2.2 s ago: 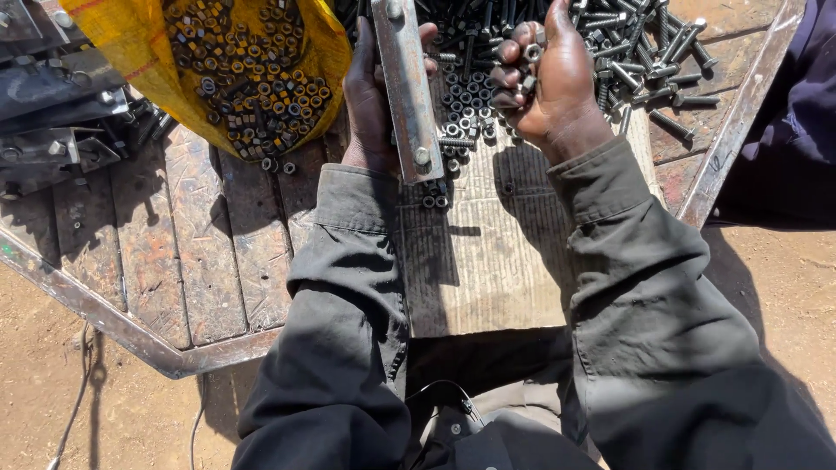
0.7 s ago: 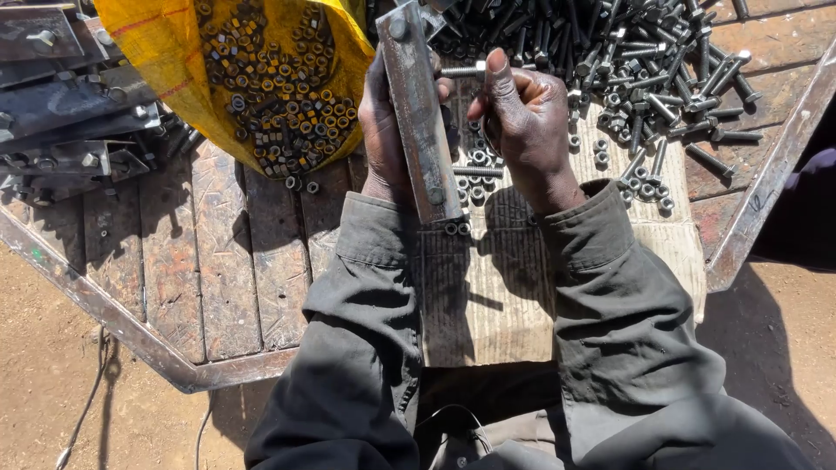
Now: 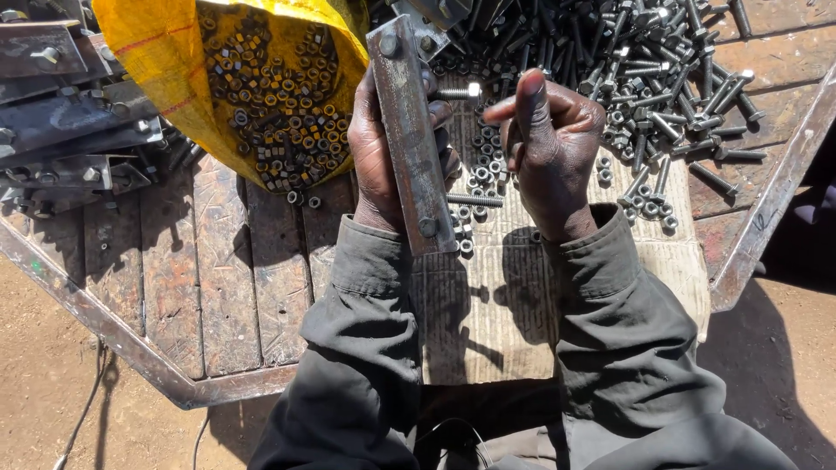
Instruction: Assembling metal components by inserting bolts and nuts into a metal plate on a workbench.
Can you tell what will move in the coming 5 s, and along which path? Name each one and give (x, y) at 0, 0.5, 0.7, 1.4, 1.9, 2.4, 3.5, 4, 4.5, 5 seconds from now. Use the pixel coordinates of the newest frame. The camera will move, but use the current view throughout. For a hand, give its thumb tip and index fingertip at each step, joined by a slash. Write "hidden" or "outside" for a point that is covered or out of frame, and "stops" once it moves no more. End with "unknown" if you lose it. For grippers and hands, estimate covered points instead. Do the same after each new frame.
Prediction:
steel angle bracket with bolts: (410, 136) (413, 136) (413, 137) (454, 269) (427, 374) (444, 389) (430, 390) (432, 390) (448, 397) (432, 399)
handful of steel nuts: hidden hidden hidden (553, 303) (581, 409) (619, 456) hidden hidden hidden (617, 365)
steel hex nut: (474, 90) (473, 93) (465, 93) (463, 224) (461, 321) (480, 337) (478, 336) (478, 338) (477, 347) (469, 330)
steel hex nut: hidden hidden hidden hidden (535, 384) (557, 433) (540, 436) (536, 443) (525, 432) (494, 408)
left hand: (374, 65)/(419, 69) (380, 57)/(420, 91) (375, 59)/(428, 87) (441, 233)/(454, 228) (437, 342)/(442, 339) (460, 354)/(455, 345) (434, 349)/(449, 329) (437, 352)/(450, 333) (481, 374)/(451, 346) (474, 397)/(370, 290)
right hand: (532, 81)/(486, 97) (514, 89)/(476, 101) (512, 85)/(471, 97) (574, 262)/(527, 279) (530, 396)/(537, 381) (535, 443)/(554, 420) (599, 438)/(543, 438) (593, 448)/(539, 435) outside (619, 346)/(606, 322)

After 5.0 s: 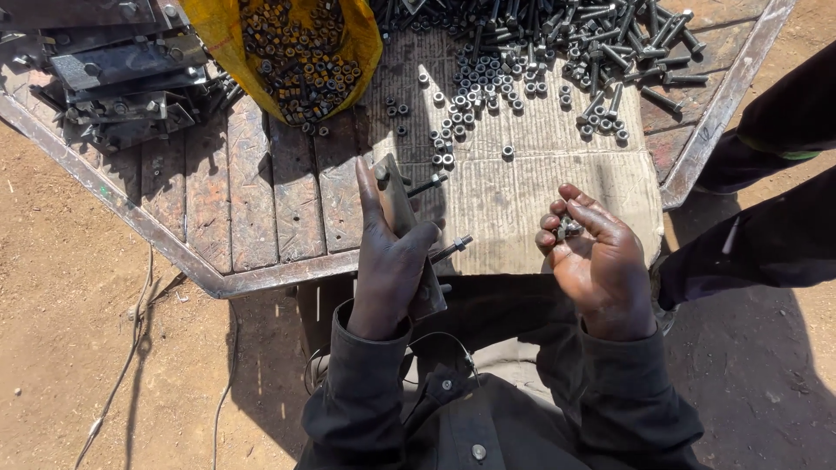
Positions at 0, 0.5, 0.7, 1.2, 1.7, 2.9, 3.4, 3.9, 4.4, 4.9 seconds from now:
steel angle bracket with bolts: (410, 238) (440, 257) (442, 266) (462, 281) (467, 284) (457, 288) (457, 288) (456, 292) (444, 292) (446, 294)
handful of steel nuts: (567, 227) (565, 209) (565, 215) (567, 235) (566, 239) hidden hidden hidden hidden hidden
steel hex nut: (438, 179) (478, 192) (480, 188) (507, 202) (519, 209) (504, 207) (508, 217) (508, 218) (491, 212) (494, 214)
steel hex nut: (460, 244) (478, 264) (464, 258) (442, 270) (450, 279) (434, 274) (438, 283) (434, 282) (414, 280) (418, 283)
steel hex nut: hidden hidden hidden (528, 207) (527, 212) (517, 214) (518, 221) (521, 228) (507, 222) (506, 223)
left hand: (439, 222)/(363, 157) (451, 233)/(420, 169) (452, 235)/(435, 168) (470, 257)/(472, 184) (478, 267)/(473, 179) (465, 271)/(474, 187) (466, 277)/(464, 185) (465, 281)/(481, 195) (449, 280)/(474, 198) (451, 280)/(475, 196)
right hand: (566, 207)/(558, 194) (587, 184)/(534, 197) (541, 208)/(520, 196) (517, 220)/(532, 210) (516, 223)/(539, 214) (513, 219)/(518, 214) (510, 225)/(514, 218) (554, 216)/(528, 218) (545, 215)/(521, 225) (537, 220)/(516, 226)

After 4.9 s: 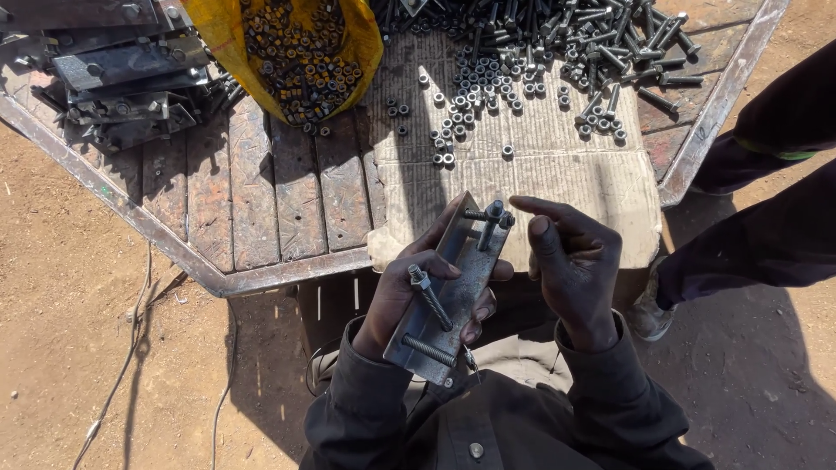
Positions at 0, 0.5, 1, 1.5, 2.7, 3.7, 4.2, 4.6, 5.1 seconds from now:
steel angle bracket with bolts: (447, 290) (446, 290) (439, 266) (424, 263) (425, 266) (406, 257) (406, 258) (405, 262) (404, 264)
steel hex nut: (494, 211) (493, 211) (441, 188) (402, 177) (390, 177) (365, 171) (366, 170) (359, 178) (365, 178)
steel hex nut: (419, 279) (419, 279) (424, 244) (435, 245) (447, 252) (431, 245) (432, 246) stops
steel hex nut: (506, 221) (502, 220) (454, 203) (413, 189) (412, 191) (388, 179) (387, 181) (387, 188) (387, 191)
steel hex nut: hidden hidden hidden (520, 244) (470, 296) (450, 291) (450, 292) stops
left hand: (451, 276)/(475, 194) (452, 275)/(473, 194) (433, 229)/(420, 200) (408, 229)/(418, 213) (408, 234)/(403, 207) (392, 232)/(390, 200) (392, 228)/(390, 195) (386, 229)/(383, 198) (390, 234)/(384, 200)
right hand: (536, 217)/(515, 224) (539, 208)/(516, 222) (535, 213)/(524, 191) (539, 222)/(483, 263) (478, 284)/(470, 287) (448, 287)/(446, 282) (452, 288)/(446, 282) (449, 291)/(442, 276) (443, 297)/(439, 288)

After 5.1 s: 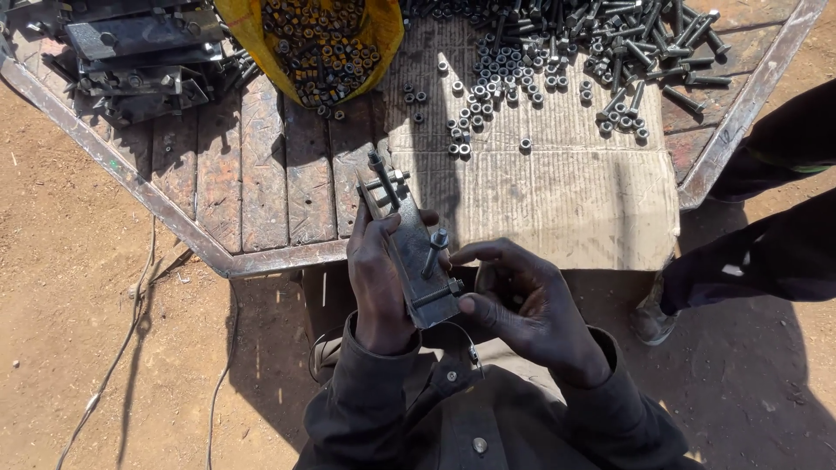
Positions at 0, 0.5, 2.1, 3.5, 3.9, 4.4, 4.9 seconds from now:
steel angle bracket with bolts: (411, 252) (353, 232) (187, 121) stops
steel angle bracket with bolts: hidden hidden hidden (388, 274) (396, 276) (411, 273) (426, 285)
steel hex nut: (376, 162) (334, 162) hidden hidden hidden hidden hidden
steel hex nut: (439, 240) (376, 206) hidden hidden hidden hidden hidden
steel hex nut: (455, 286) (396, 247) hidden hidden hidden hidden hidden
steel hex nut: hidden hidden hidden hidden hidden (462, 220) (481, 234)
left hand: (399, 220)/(394, 185) (328, 198)/(326, 187) unknown
right hand: (453, 286)/(449, 277) (482, 255)/(477, 281) (540, 114)/(541, 135) (477, 152)/(490, 151) (466, 150)/(472, 160) (461, 223)/(463, 212) (478, 213)/(472, 247)

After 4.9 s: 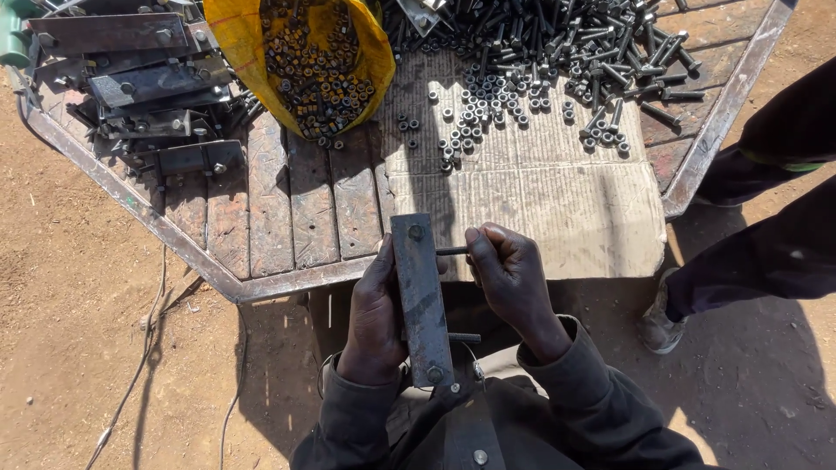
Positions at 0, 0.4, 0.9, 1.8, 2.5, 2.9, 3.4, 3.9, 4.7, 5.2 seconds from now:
steel angle bracket with bolts: (422, 300) (428, 307) (423, 301) (418, 308) (414, 307) (420, 307) (400, 272) (376, 282) stops
steel hex nut: (472, 249) (472, 258) (470, 247) (467, 259) (459, 259) (462, 260) (425, 248) (391, 238) (399, 235) (401, 235)
steel hex nut: hidden hidden hidden hidden hidden hidden hidden (454, 274) (453, 293) hidden
left hand: (391, 243)/(429, 246) (401, 243)/(438, 251) (392, 246)/(430, 250) (387, 248)/(425, 258) (382, 247)/(418, 256) (390, 248)/(427, 253) (367, 249)/(385, 246) (367, 247)/(382, 263) (379, 249)/(384, 256) (372, 249)/(384, 239)
right hand: (468, 230)/(464, 262) (470, 233)/(481, 279) (471, 250)/(461, 236) (492, 240)/(466, 251) (488, 241)/(464, 253) (492, 235)/(469, 251) (496, 230)/(475, 220) (447, 276)/(437, 256) (468, 275)/(450, 289) (451, 284)/(439, 285)

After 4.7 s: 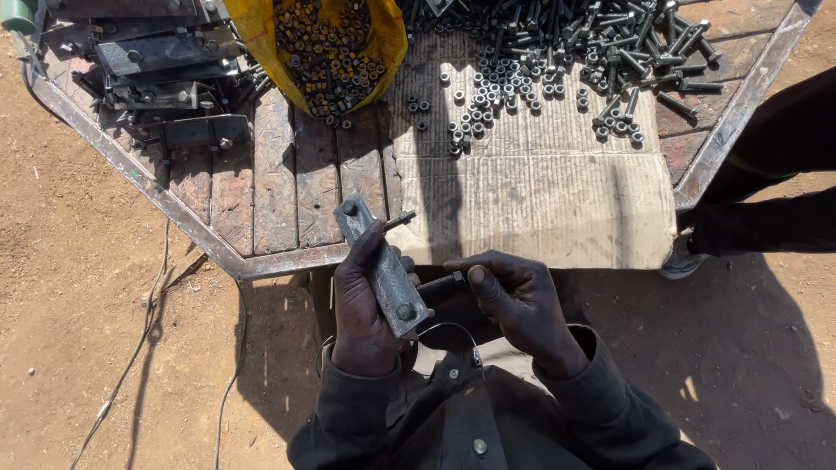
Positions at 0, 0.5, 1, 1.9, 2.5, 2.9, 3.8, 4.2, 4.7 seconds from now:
steel angle bracket with bolts: (381, 266) (381, 268) (357, 262) (365, 266) (367, 267) (388, 271) (390, 269) (380, 266) (380, 268)
steel hex nut: (406, 217) (408, 216) (380, 211) (386, 215) (391, 217) (411, 222) (414, 219) (406, 214) (406, 215)
left hand: (385, 230)/(390, 237) (379, 229)/(391, 221) (356, 227)/(367, 221) (363, 228)/(371, 238) (368, 230)/(371, 240) (390, 234)/(391, 245) (394, 233)/(395, 243) (378, 230)/(388, 224) (377, 234)/(390, 220)
right hand: (475, 258)/(455, 273) (458, 267)/(445, 268) (429, 300)/(433, 293) (434, 288)/(434, 266) (442, 284)/(431, 278) (463, 272)/(468, 305) (466, 266)/(470, 305) (462, 282)/(451, 284) (477, 269)/(456, 279)

